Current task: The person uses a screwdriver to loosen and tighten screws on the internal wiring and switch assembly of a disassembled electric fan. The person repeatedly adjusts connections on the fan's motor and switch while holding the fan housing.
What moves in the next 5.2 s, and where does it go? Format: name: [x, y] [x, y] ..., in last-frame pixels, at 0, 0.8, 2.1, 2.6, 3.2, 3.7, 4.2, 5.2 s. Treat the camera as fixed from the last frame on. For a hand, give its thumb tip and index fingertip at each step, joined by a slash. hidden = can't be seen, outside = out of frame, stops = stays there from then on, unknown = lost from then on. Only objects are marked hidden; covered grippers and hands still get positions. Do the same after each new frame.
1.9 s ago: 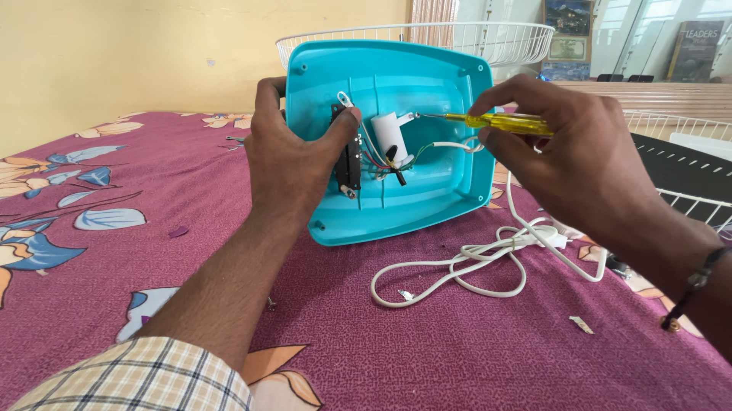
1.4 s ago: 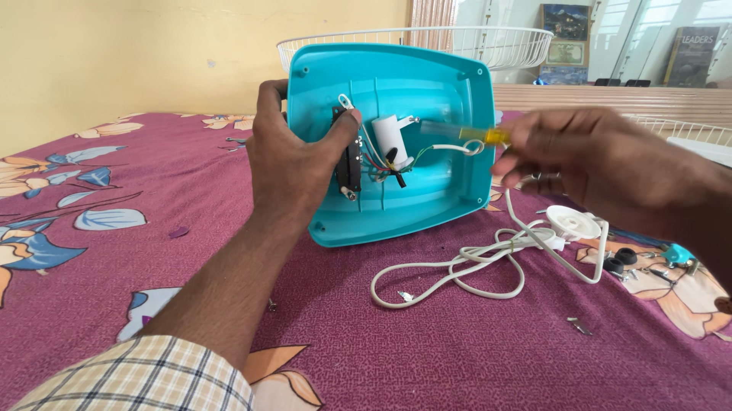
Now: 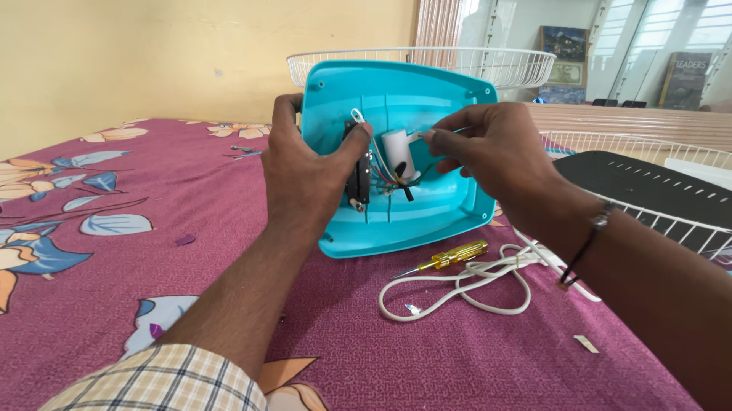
small metal screw: [422, 135] hidden [453, 150] [475, 162] [593, 236] [568, 283] [576, 285] hidden
left hand: [369, 128]/[321, 107] [364, 132]/[306, 100] [442, 152]/[439, 149] [467, 164]/[467, 160] [466, 194]/[473, 176] [445, 204]/[449, 187] [450, 209]/[455, 190] [331, 124]/[273, 60]
right hand: [428, 139]/[431, 139] [473, 132]/[464, 143] [480, 166]/[472, 170] [478, 168]/[471, 176] [594, 238]/[592, 248] [566, 287]/[577, 291] [572, 279]/[566, 267] [447, 254]/[433, 239]

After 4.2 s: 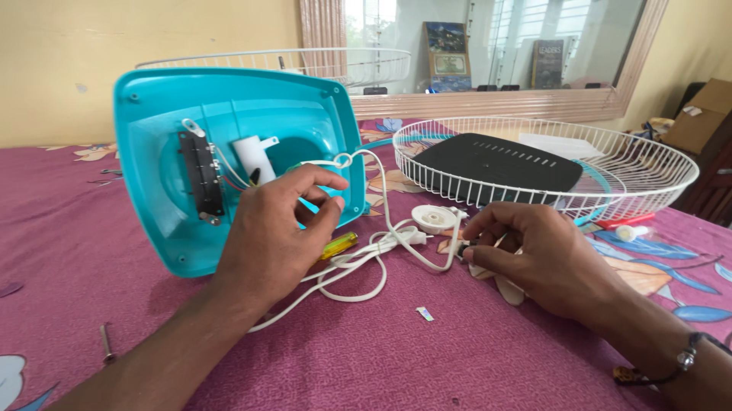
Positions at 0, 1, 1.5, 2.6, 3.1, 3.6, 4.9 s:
yellow screwdriver: [334, 248] [329, 256] [331, 237] [298, 202] [293, 223] [293, 223] [288, 228]
turquoise fan housing: [238, 167] [238, 167] [258, 169] [255, 166] [261, 163] stops
left hand: [340, 205]/[342, 186] [201, 135]/[107, 73] [243, 185]/[218, 157] [239, 171]/[216, 146] [250, 174]/[228, 151] [250, 173]/[232, 153] [253, 173]/[231, 147]
right hand: [460, 251]/[457, 241] [353, 249]/[340, 236] [354, 242]/[353, 241] [314, 209]/[313, 185] [307, 225]/[303, 221] [309, 223]/[304, 219] [294, 236]/[283, 219]

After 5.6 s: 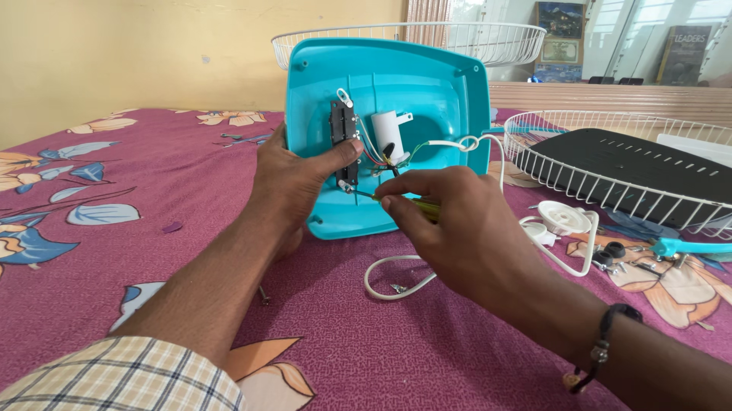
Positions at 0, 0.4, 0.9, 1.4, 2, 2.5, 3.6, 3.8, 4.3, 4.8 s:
yellow screwdriver: [409, 205] [365, 194] [400, 211] [385, 207] [401, 208] [365, 193] [404, 215] [405, 214] [401, 215] [383, 203]
right hand: [369, 192]/[362, 182] [378, 215]/[373, 202] [382, 217]/[372, 199] [389, 210]/[381, 204] [394, 213]/[389, 207] [413, 223]/[380, 198] [406, 208]/[384, 210] [405, 206]/[383, 207] [402, 207]/[384, 213] [391, 207]/[384, 208]

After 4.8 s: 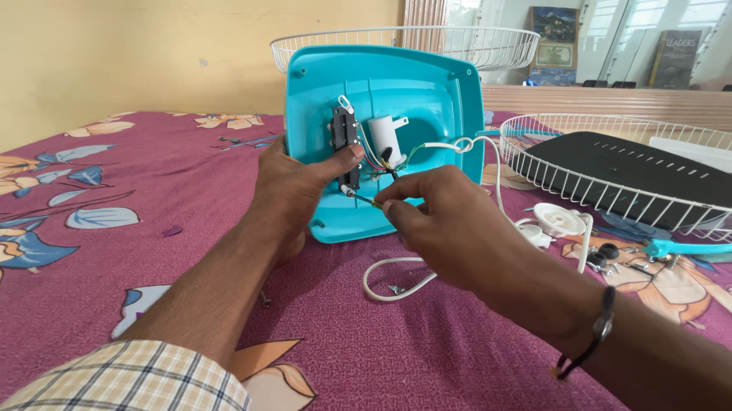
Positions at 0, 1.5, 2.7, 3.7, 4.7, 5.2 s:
yellow screwdriver: [381, 205] [396, 211] [372, 202] [434, 189] [409, 210] [408, 216]
left hand: [359, 154]/[343, 137] [357, 150]/[336, 134] [355, 150]/[340, 132] [343, 125]/[333, 127] [348, 154]/[343, 148] [349, 152]/[342, 149]
right hand: [389, 210]/[382, 211] [401, 212]/[395, 223] [393, 215]/[380, 204] [426, 196]/[424, 186] [415, 204]/[423, 241] [419, 201]/[415, 233]

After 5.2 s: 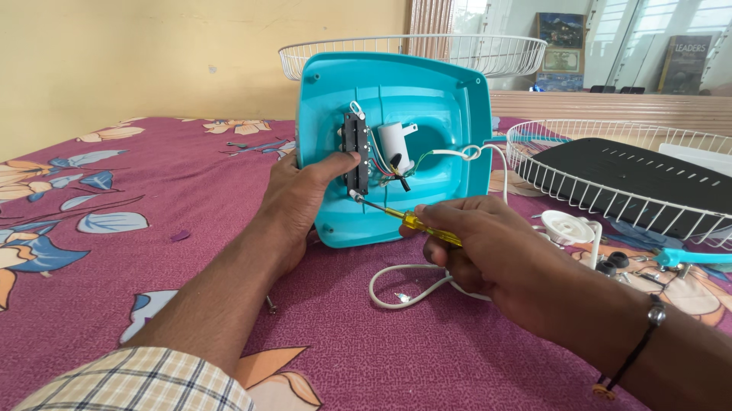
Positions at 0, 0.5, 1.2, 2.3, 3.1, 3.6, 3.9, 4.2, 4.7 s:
yellow screwdriver: [414, 221] [413, 221] [410, 212] [441, 188] [418, 219] [413, 218] [406, 217] [399, 218] [394, 203]
left hand: [356, 158]/[349, 155] [356, 160]/[352, 156] [358, 159]/[352, 151] [358, 161]/[353, 157] [316, 109]/[328, 127] [335, 126]/[344, 136] [335, 130]/[342, 141] [335, 130]/[344, 139] [341, 131]/[350, 141]
right hand: [425, 207]/[421, 239] [420, 202]/[418, 244] [413, 206]/[415, 218] [444, 218]/[433, 186] [429, 207]/[439, 240] [419, 202]/[417, 224] [414, 213]/[408, 221] [412, 233]/[410, 224] [445, 227]/[403, 206]

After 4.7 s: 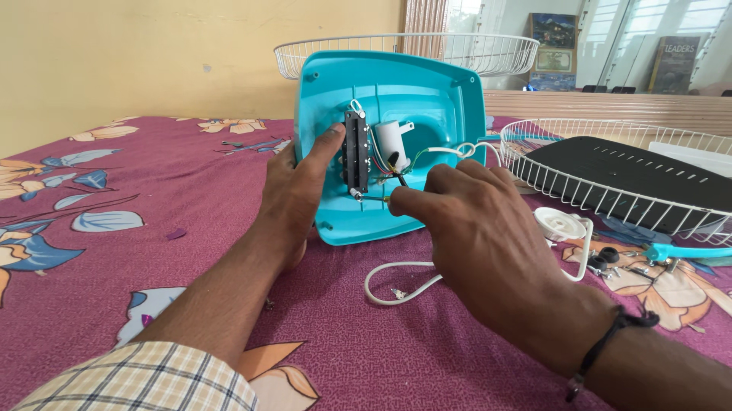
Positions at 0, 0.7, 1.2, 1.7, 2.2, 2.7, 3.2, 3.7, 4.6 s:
yellow screwdriver: [390, 201] [423, 206] [416, 216] [413, 217] [405, 216] [380, 203] [434, 191] [413, 215] [409, 216]
left hand: [336, 129]/[346, 140] [362, 167]/[343, 149] [311, 110]/[325, 131] [294, 97]/[317, 122] [299, 111]/[321, 131] [302, 107]/[318, 124] [320, 115]/[324, 131] [244, 106]/[297, 134] [266, 105]/[308, 126]
right hand: [440, 224]/[398, 204] [432, 200]/[435, 223] [420, 201]/[439, 230] [419, 202]/[437, 231] [411, 217]/[405, 221] [423, 226]/[393, 206] [431, 219]/[425, 190] [422, 208]/[413, 225] [415, 212]/[406, 223]

